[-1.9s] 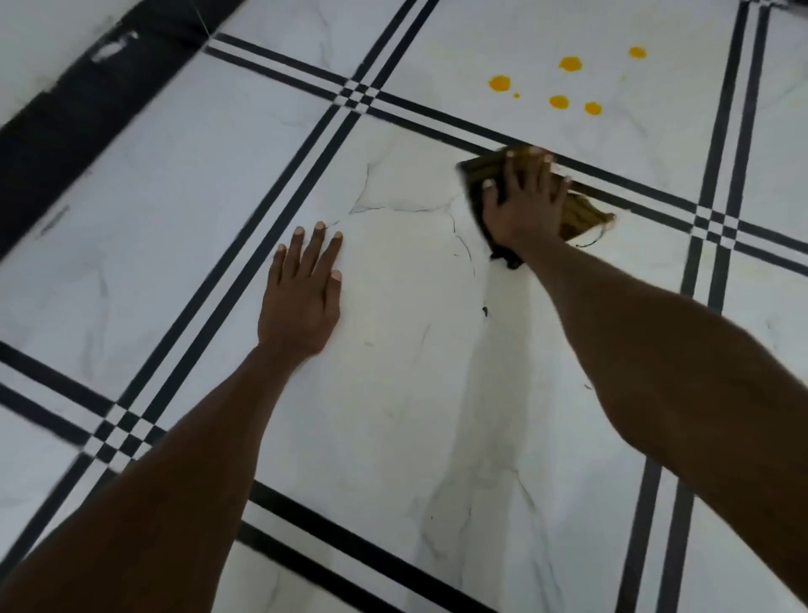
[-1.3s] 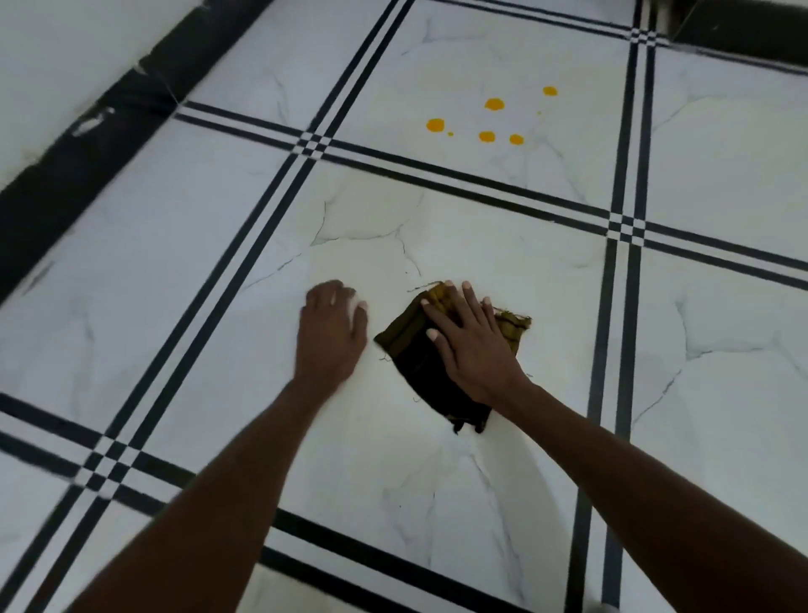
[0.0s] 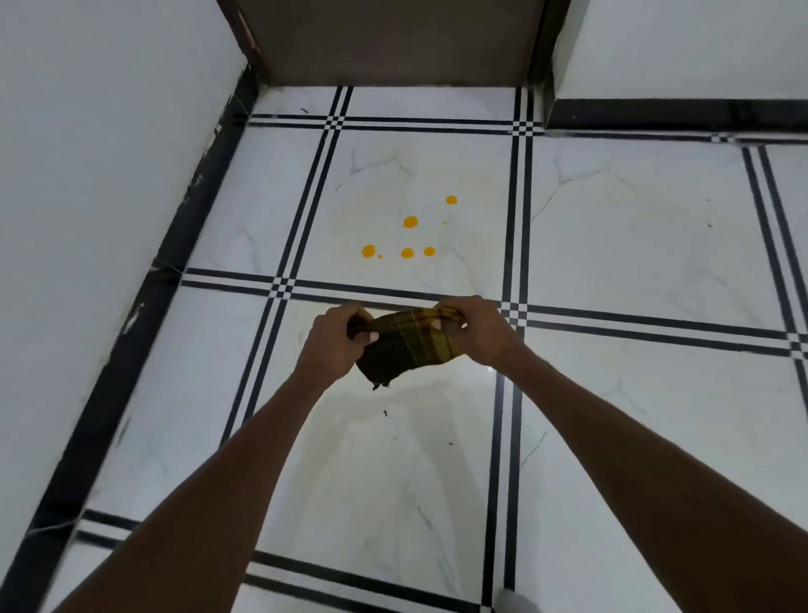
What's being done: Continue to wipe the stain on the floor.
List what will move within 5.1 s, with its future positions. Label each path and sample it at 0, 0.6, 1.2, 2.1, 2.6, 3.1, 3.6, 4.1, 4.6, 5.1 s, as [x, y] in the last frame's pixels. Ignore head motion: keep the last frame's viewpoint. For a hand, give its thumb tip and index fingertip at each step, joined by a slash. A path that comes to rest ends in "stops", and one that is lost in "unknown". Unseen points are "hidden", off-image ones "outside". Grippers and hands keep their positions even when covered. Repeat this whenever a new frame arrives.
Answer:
dark yellow plaid rag: [404, 343] [396, 282] [409, 315] [413, 238] [416, 214] [450, 204] [411, 232] [431, 240] [418, 256] [375, 239]
left hand: [372, 334]/[368, 328] [370, 290]/[373, 287] [354, 283]/[354, 281] [341, 272]/[334, 254] [341, 271]/[334, 253] [339, 270]/[333, 253] [329, 272]/[326, 254] stops
right hand: [439, 320]/[439, 327] [433, 280]/[419, 272] [392, 314]/[393, 290] [394, 239]/[400, 220] [396, 212]/[404, 194] [428, 199]/[437, 182] [393, 234]/[393, 215] [416, 245]/[412, 225] [411, 264]/[400, 245] [361, 245]/[356, 228]

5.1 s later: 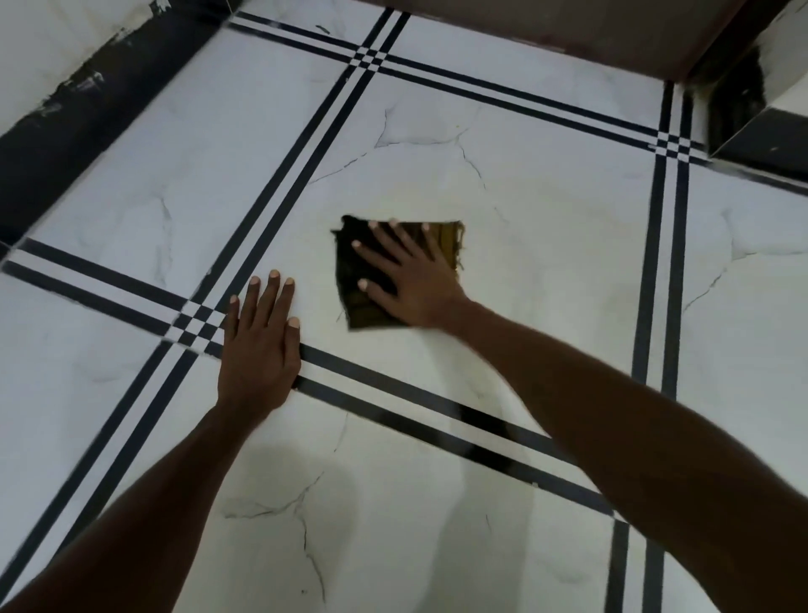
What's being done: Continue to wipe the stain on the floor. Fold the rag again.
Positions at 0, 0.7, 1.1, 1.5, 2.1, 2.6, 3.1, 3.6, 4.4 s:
dark yellow plaid rag: [395, 273] [460, 296] [463, 283] [481, 226] [644, 20] hidden hidden hidden hidden
left hand: [290, 322]/[285, 280] [438, 282]/[415, 290] [440, 236]/[432, 232] [441, 181]/[428, 167] outside unknown
right hand: [367, 280]/[365, 244] [467, 285]/[465, 247] [480, 265]/[485, 256] [511, 199]/[502, 189] outside unknown

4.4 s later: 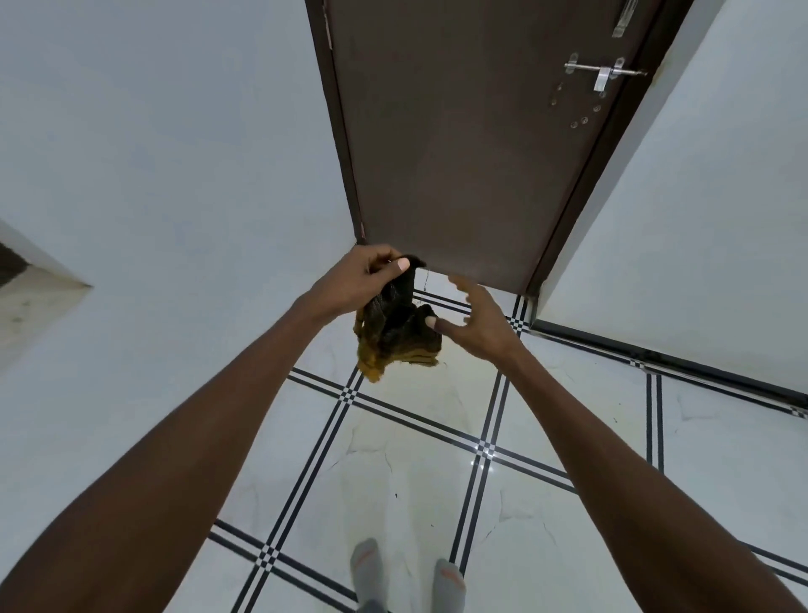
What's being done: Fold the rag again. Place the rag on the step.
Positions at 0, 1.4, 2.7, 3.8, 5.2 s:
dark yellow plaid rag: [394, 322] [421, 344] [406, 342] [407, 352] [198, 530]
left hand: [407, 260]/[408, 271] [383, 327]/[407, 346] [399, 332]/[391, 305] [395, 310]/[366, 301] [131, 557]/[158, 550]
right hand: [424, 319]/[445, 284] [447, 299]/[431, 296] [444, 341]/[435, 315] [445, 347]/[444, 306] [186, 508]/[175, 508]

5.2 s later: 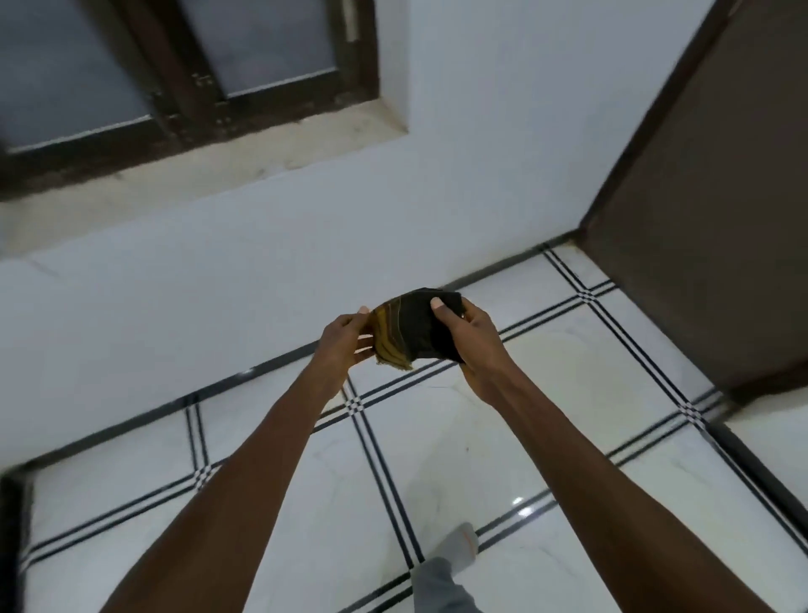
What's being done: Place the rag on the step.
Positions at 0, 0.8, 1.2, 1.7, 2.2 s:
dark yellow plaid rag: [415, 326] outside hidden hidden hidden
left hand: [366, 312]/[372, 323] outside unknown
right hand: [434, 302]/[427, 297] outside unknown

